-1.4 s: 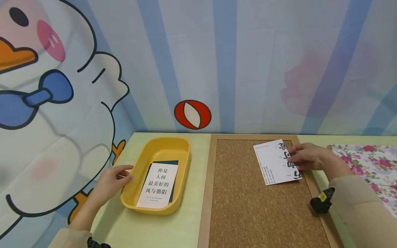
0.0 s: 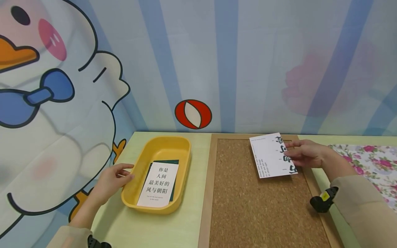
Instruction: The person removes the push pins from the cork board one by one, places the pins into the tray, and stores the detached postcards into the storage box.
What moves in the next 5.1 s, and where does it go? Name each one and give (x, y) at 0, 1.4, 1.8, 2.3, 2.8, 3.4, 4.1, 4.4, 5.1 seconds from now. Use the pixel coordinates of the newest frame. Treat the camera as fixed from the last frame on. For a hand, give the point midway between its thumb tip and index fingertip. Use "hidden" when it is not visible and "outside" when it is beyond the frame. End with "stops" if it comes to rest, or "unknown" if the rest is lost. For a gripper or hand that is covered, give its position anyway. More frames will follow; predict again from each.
white postcard with green calligraphy: (273, 156) (258, 151) (253, 149) (243, 148) (234, 149) (221, 148) (209, 152) (202, 152) (188, 155)
right hand: (275, 148) (260, 145) (256, 141) (248, 141) (239, 141) (228, 141) (217, 144) (211, 145) (200, 147)

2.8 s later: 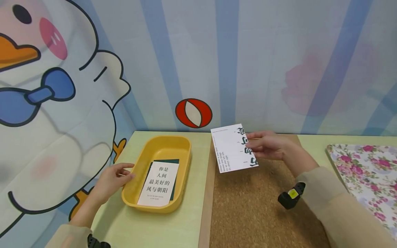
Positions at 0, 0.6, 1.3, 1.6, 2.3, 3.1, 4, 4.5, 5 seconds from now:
white postcard with green calligraphy: (234, 148) (221, 148) (209, 151) (202, 152) (189, 155) (167, 162) (155, 174) (153, 177) (155, 181)
right hand: (240, 141) (229, 141) (217, 144) (211, 144) (201, 147) (181, 152) (168, 161) (165, 166) (166, 168)

